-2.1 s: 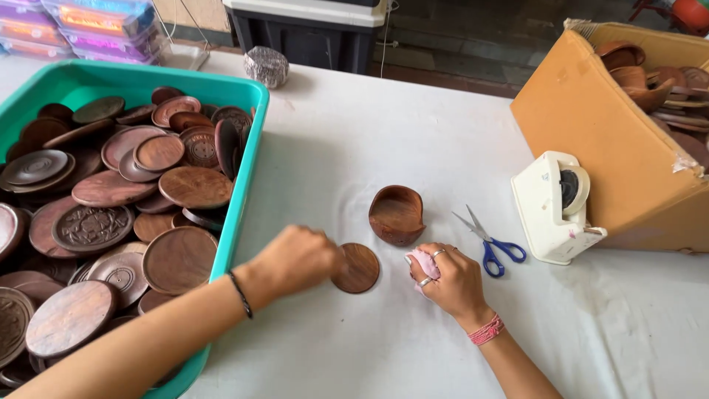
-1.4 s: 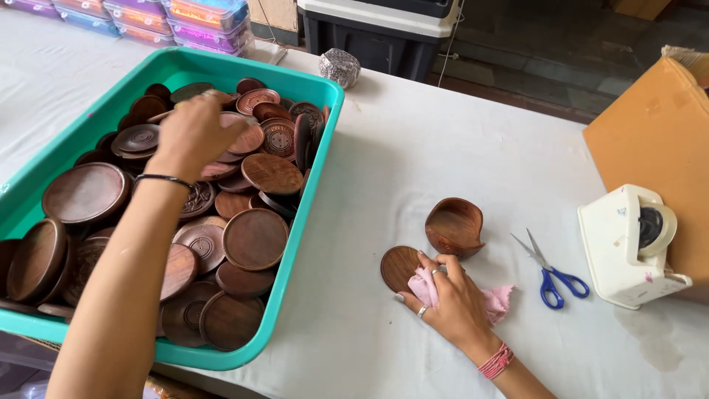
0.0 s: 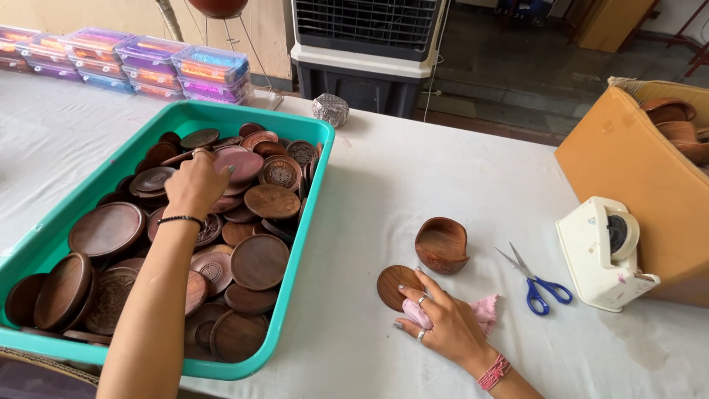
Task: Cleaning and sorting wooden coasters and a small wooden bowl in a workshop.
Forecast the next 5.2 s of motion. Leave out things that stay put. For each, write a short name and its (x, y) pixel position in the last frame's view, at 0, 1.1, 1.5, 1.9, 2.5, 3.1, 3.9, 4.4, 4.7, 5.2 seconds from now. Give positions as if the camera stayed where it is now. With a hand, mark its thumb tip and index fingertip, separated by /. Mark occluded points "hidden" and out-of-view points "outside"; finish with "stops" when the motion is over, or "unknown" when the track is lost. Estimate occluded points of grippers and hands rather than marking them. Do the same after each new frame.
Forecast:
pink cleaning cloth: (423, 311) (435, 313) (432, 316) (435, 316) (433, 314) (434, 317) (439, 312) (453, 318) (446, 318) (457, 319)
dark carved wooden coaster: (186, 294) (186, 294) (186, 294) (186, 294) (186, 294) (185, 292) (253, 219) (416, 284) (405, 280) (399, 294)
left hand: (230, 170)/(207, 159) (225, 249)/(243, 220) (238, 242)/(256, 214) (232, 250)/(247, 220) (225, 228)/(225, 215) (185, 327)/(179, 275) (246, 200)/(248, 186) (410, 261)/(409, 254) (365, 229)/(357, 213) (219, 188)/(208, 167)
right hand: (397, 326)/(401, 286) (418, 316)/(421, 296) (419, 319)/(418, 299) (422, 321)/(421, 302) (428, 319)/(421, 301) (427, 318)/(421, 299) (428, 315)/(428, 301) (433, 306)/(439, 285) (436, 300)/(429, 288) (434, 317)/(421, 298)

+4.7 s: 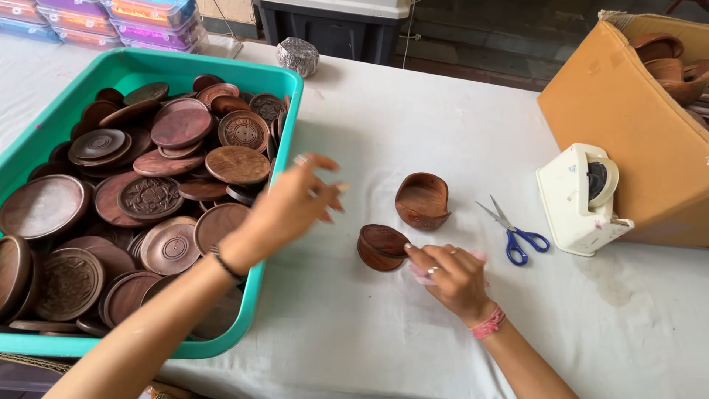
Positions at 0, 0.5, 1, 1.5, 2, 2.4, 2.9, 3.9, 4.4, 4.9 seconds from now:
pink cleaning cloth: (428, 275) (438, 275) (426, 276) (429, 273) (427, 275) (440, 274) (441, 278) (412, 262) (417, 271) (427, 266)
dark carved wooden coaster: (385, 241) (380, 254) (380, 254) (380, 254) (380, 254) (380, 254) (380, 254) (382, 242) (396, 256) (402, 258)
reddish-brown engraved coaster: hidden hidden hidden hidden (211, 155) (398, 246) (383, 245) (345, 260) (356, 261) (352, 246)
large floral-carved wooden coaster: (67, 284) (67, 284) (75, 284) (84, 284) stops
left hand: (342, 189)/(333, 172) (170, 146)/(155, 123) (70, 304)/(97, 233) (123, 242)/(120, 218) (188, 148)/(186, 150) (400, 257)/(405, 247) (389, 260)/(387, 220) (327, 231)/(331, 229) (359, 300)/(362, 233) (350, 275)/(362, 207)
right hand: (418, 258)/(411, 247) (415, 274)/(402, 257) (425, 273)/(414, 259) (422, 271)/(417, 261) (422, 268)/(415, 254) (427, 266)/(425, 244) (418, 273)/(406, 247) (382, 271)/(395, 229) (397, 282)/(408, 244) (399, 277)/(413, 245)

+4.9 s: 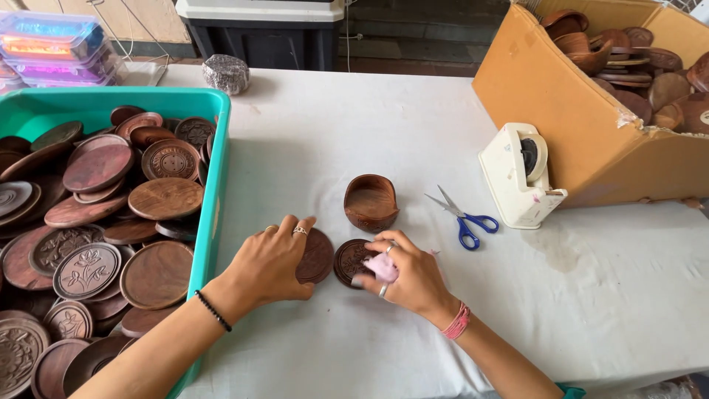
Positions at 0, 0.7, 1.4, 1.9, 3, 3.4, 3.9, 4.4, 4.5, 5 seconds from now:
pink cleaning cloth: (383, 266) (429, 241) (422, 240) (422, 239) (411, 250) stops
reddish-brown engraved coaster: (310, 256) (380, 197) (376, 200) (377, 199) (294, 193) (119, 166) (167, 156) stops
small brown wooden coaster: hidden hidden hidden hidden hidden hidden hidden (58, 294) (68, 301) (124, 270)
large floral-carved wooden coaster: (16, 355) (16, 355) (16, 355) (16, 355) (16, 355) (16, 355) (16, 355) outside outside outside
left hand: (306, 289)/(309, 216) (346, 270)/(331, 195) (341, 273)/(331, 200) (341, 273)/(332, 200) (276, 207)/(279, 176) (93, 151)/(79, 139) (16, 353)/(41, 286) (77, 325)/(66, 318) (88, 302)/(80, 297) (89, 298)/(66, 289)
right hand: (356, 283)/(367, 247) (403, 199)/(405, 204) (397, 200)/(403, 206) (397, 198)/(402, 205) (397, 246)/(396, 233) (400, 250)/(400, 236) stops

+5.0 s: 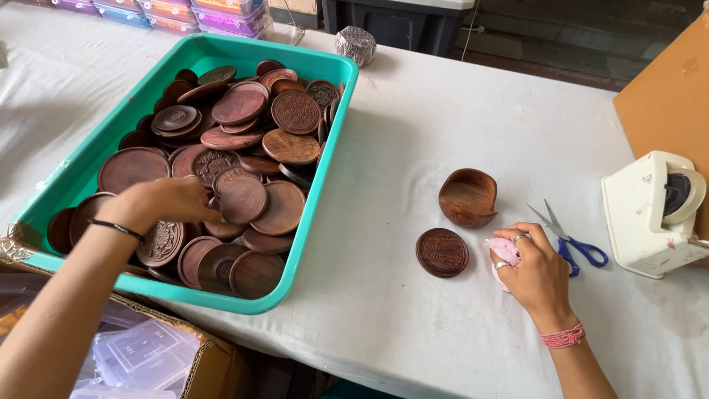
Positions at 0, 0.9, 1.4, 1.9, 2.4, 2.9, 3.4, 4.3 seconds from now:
red rimmed wooden coaster: (202, 262) (202, 262) (202, 262) (202, 263) (203, 263) (203, 264) (207, 272) (344, 142)
smooth dark wooden coaster: hidden hidden hidden (210, 179) (222, 155) (243, 184) stops
large floral-carved wooden coaster: (161, 241) (161, 241) (161, 241) (161, 241) (161, 241) (162, 252) (148, 247) hidden
left hand: (217, 215)/(201, 204) (219, 173)/(187, 179) (192, 277)/(218, 225) (224, 200)/(211, 184) (213, 156)/(207, 118) (171, 271)/(193, 199) (164, 257)/(189, 212) (327, 155)/(335, 150)

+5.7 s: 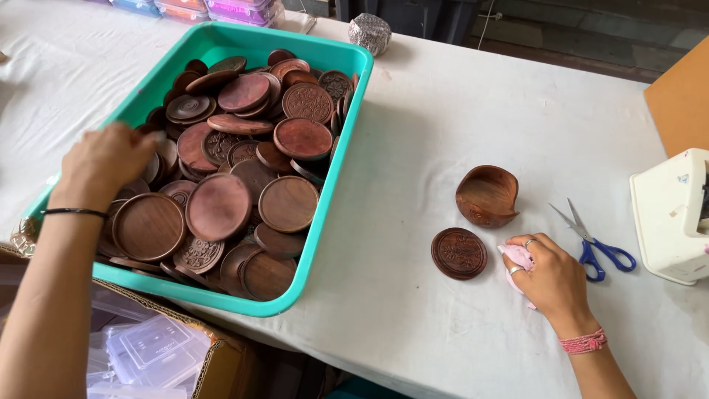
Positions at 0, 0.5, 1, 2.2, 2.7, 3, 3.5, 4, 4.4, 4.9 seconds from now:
large brown wooden saucer: (148, 226) (148, 226) (148, 226) (148, 226) (148, 226) (148, 226) (148, 226) (148, 226) (123, 211) (183, 162)
dark flower-carved coaster: hidden hidden hidden (143, 140) (149, 137) (147, 136) (125, 119) (164, 189) stops
left hand: (162, 139)/(138, 146) (173, 173)/(119, 145) (182, 167)/(154, 128) (127, 135)/(109, 119) (121, 129)/(126, 125) (137, 123)/(132, 131) (111, 98)/(113, 105) (142, 159)/(127, 158) (143, 183)/(143, 173) (148, 219)/(138, 195)

